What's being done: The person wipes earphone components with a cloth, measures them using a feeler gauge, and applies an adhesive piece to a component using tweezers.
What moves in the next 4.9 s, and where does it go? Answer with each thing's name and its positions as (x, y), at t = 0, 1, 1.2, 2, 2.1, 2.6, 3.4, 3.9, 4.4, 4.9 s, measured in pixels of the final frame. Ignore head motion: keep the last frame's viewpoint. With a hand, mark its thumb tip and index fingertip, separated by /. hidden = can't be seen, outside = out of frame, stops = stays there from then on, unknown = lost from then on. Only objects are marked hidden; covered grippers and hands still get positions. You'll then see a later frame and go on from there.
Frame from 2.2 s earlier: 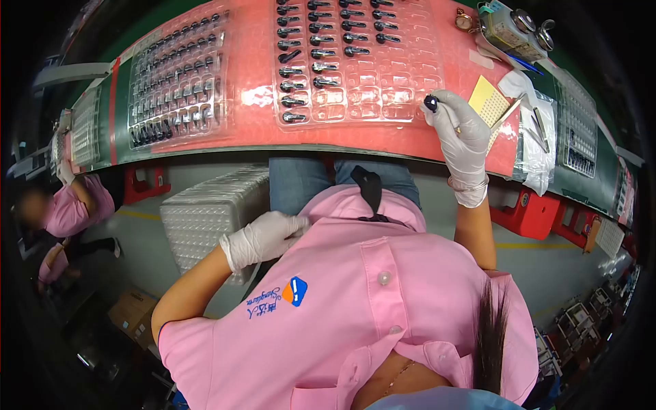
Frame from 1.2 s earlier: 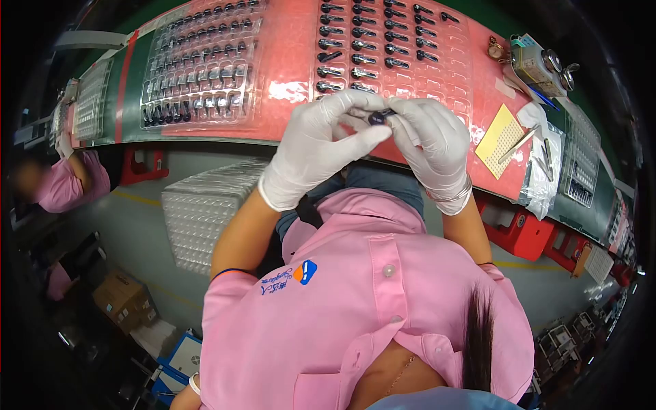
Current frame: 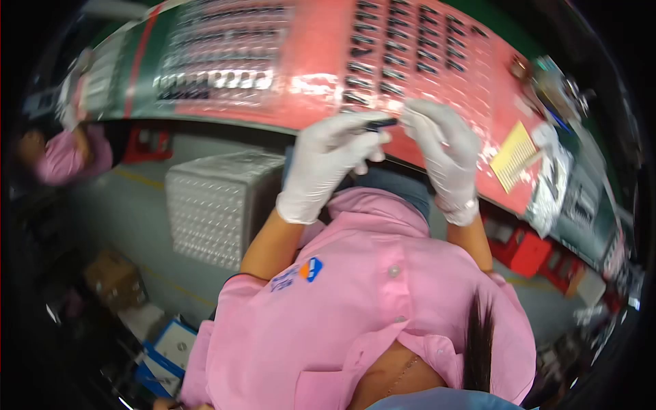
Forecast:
dark blue earbud: (379, 124) (359, 114) (353, 111) (382, 118) (385, 118) (389, 125) (389, 121) (391, 124) (393, 121) (388, 117)
small white wiping cloth: (418, 123) (397, 118) (392, 117) (418, 121) (425, 122) (416, 142) (410, 133) (415, 121) (423, 124) (408, 135)
left hand: (385, 140)/(390, 118) (358, 131)/(359, 108) (359, 123)/(363, 103) (372, 130)/(365, 102) (376, 132)/(370, 104) (382, 132)/(379, 102) (390, 144)/(375, 95) (388, 150)/(374, 95) (390, 145)/(376, 89) (386, 144)/(373, 92)
right hand: (414, 123)/(411, 106) (395, 115)/(392, 96) (394, 119)/(387, 103) (414, 121)/(412, 102) (420, 124)/(419, 104) (402, 139)/(402, 119) (406, 140)/(406, 117) (413, 123)/(409, 106) (415, 124)/(412, 107) (408, 141)/(404, 120)

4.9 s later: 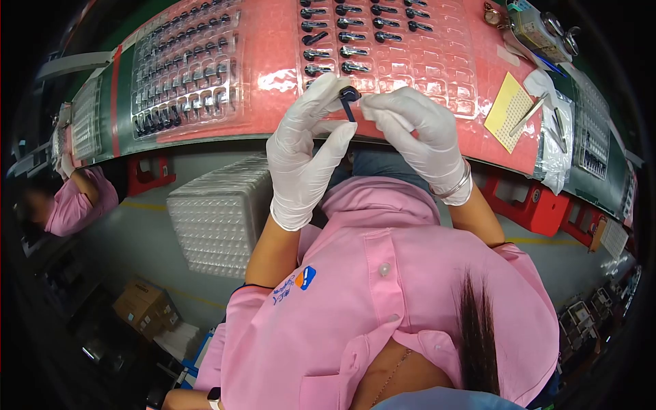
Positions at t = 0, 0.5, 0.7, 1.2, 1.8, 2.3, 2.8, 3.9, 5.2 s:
dark blue earbud: (347, 99) (355, 108) (354, 104) (348, 109) (351, 122) (359, 118) (368, 114) (390, 110) hidden
small white wiping cloth: (377, 113) (386, 106) (386, 101) (377, 110) (367, 114) (373, 118) hidden hidden (404, 118)
left hand: (353, 129)/(324, 77) (357, 134)/(332, 83) (354, 133)/(333, 81) (348, 123)/(327, 81) (350, 131)/(334, 99) (350, 130)/(339, 98) (362, 136)/(357, 100) (194, 356)/(213, 362) (368, 140)/(375, 110)
right hand: (380, 119)/(367, 98) (382, 106)/(368, 89) (381, 106)/(368, 90) (366, 116)/(358, 97) (359, 115)/(347, 107) (361, 129)/(353, 103) (373, 125)/(366, 108) (391, 104)/(383, 92) (384, 121)/(374, 118)

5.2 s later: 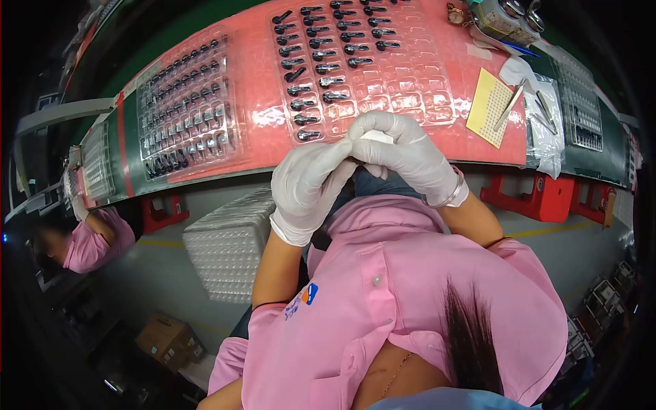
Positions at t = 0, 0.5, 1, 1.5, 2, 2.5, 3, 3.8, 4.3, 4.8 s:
dark blue earbud: hidden hidden (332, 164) (328, 166) (320, 166) (316, 171) (320, 172) (323, 172) (317, 174) (307, 173)
small white wiping cloth: (376, 138) (368, 153) (360, 150) (363, 159) (352, 152) (342, 155) (340, 170) (345, 159) (337, 166) (330, 167)
left hand: (351, 163)/(348, 137) (341, 163)/(332, 149) (330, 171)/(293, 145) (332, 177)/(293, 132) (309, 170)/(318, 146) (301, 173)/(317, 154) (307, 178)/(318, 157) (325, 181)/(316, 155) (319, 183)/(315, 158) (302, 182)/(311, 163)
right hand: (358, 144)/(350, 143) (361, 147)/(348, 139) (351, 157)/(341, 146) (351, 168)/(343, 156) (354, 162)/(343, 150) (347, 161)/(335, 155) (347, 177)/(335, 170) (353, 167)/(340, 155) (349, 168)/(333, 164) (341, 175)/(326, 167)

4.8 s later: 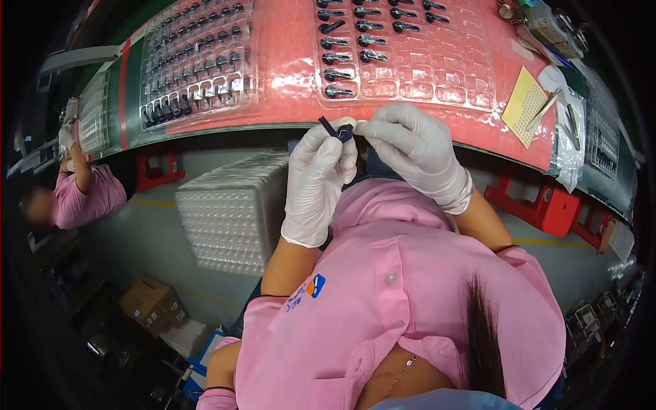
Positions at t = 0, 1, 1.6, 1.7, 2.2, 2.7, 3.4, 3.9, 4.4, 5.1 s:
dark blue earbud: (337, 131) (358, 143) (355, 141) (351, 147) (358, 152) (353, 137) (357, 142) (352, 143) (361, 152) (353, 149)
small white wiping cloth: (365, 128) (394, 130) (360, 152) (362, 143) (367, 151) (393, 146) (393, 146) (392, 136) (390, 143) (397, 132)
left hand: (331, 141)/(342, 120) (360, 155)/(348, 120) (341, 150)/(356, 136) (333, 149)/(353, 140) (336, 141)/(366, 147) (333, 138)/(359, 130) (352, 154)/(355, 131) (346, 155)/(345, 131) (361, 165)/(356, 137) (347, 162)/(347, 136)
right hand: (375, 140)/(361, 128) (388, 138)/(381, 118) (376, 153)/(363, 141) (373, 146)/(361, 137) (375, 160)/(365, 154) (384, 154)/(379, 139) (389, 148)/(381, 134) (394, 138)/(386, 125) (376, 152)/(367, 133) (389, 138)/(381, 129)

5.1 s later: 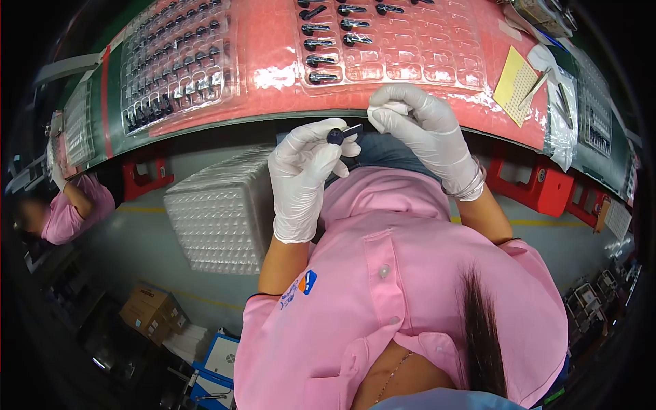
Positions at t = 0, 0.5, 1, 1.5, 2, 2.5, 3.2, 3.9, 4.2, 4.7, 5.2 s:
dark blue earbud: (341, 134) (353, 138) (360, 135) (347, 152) (387, 121) (406, 98) (426, 99) (423, 85) (422, 84) (422, 88) (416, 89)
small white wiping cloth: (386, 114) (385, 129) hidden hidden hidden hidden hidden (437, 91) (436, 91) (437, 95) (430, 96)
left hand: (336, 148)/(334, 121) (346, 156)/(340, 121) (342, 152)/(332, 119) (341, 182)/(327, 148) (289, 225)/(293, 221) (304, 242)/(308, 244) (301, 250)/(301, 254) (319, 245)/(314, 247) (312, 244)/(308, 245) (308, 241)/(303, 242) (304, 242)/(298, 243)
right hand: (378, 121)/(369, 112) (373, 137)/(360, 123) (381, 125)/(374, 112) (368, 146)/(347, 136) (395, 124)/(378, 115) (412, 100)/(399, 87) (426, 100)/(416, 87) (433, 92)/(428, 71) (433, 91)/(428, 70) (435, 92)/(432, 73) (435, 92)/(425, 77)

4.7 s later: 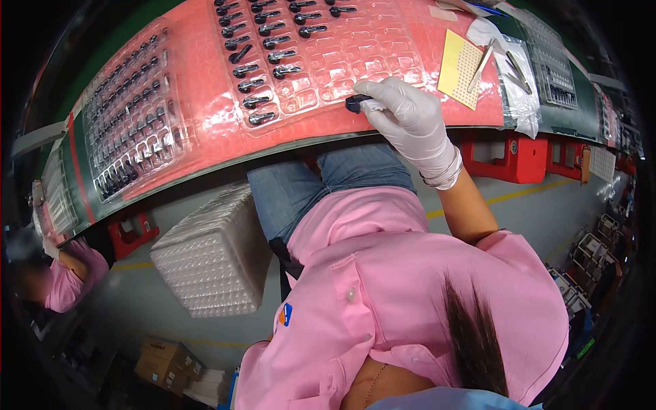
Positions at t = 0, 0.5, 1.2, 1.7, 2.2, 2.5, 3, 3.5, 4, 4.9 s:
dark blue earbud: (356, 102) (350, 106) (329, 135) (319, 152) (314, 153) (315, 153) (320, 157) (311, 161) (304, 164) (290, 161)
small white wiping cloth: (373, 106) (365, 108) (348, 135) (343, 148) (340, 156) (345, 133) (343, 155) (336, 156) (324, 163) (310, 165)
left hand: (295, 269)/(291, 271) (291, 271)/(286, 274) (273, 262)/(269, 253) (323, 176)/(300, 137) (320, 168)/(302, 134) (320, 170)/(302, 140) (322, 178)/(305, 148) (315, 180)/(297, 152) (305, 180)/(292, 154) (296, 176)/(272, 144)
right hand: (371, 103)/(361, 85) (370, 103)/(355, 91) (352, 128)/(331, 114) (344, 149)/(322, 128) (333, 162)/(326, 145) (339, 140)/(340, 122) (328, 160)/(321, 148) (335, 159)/(323, 143) (330, 165)/(314, 159) (322, 169)/(306, 162)

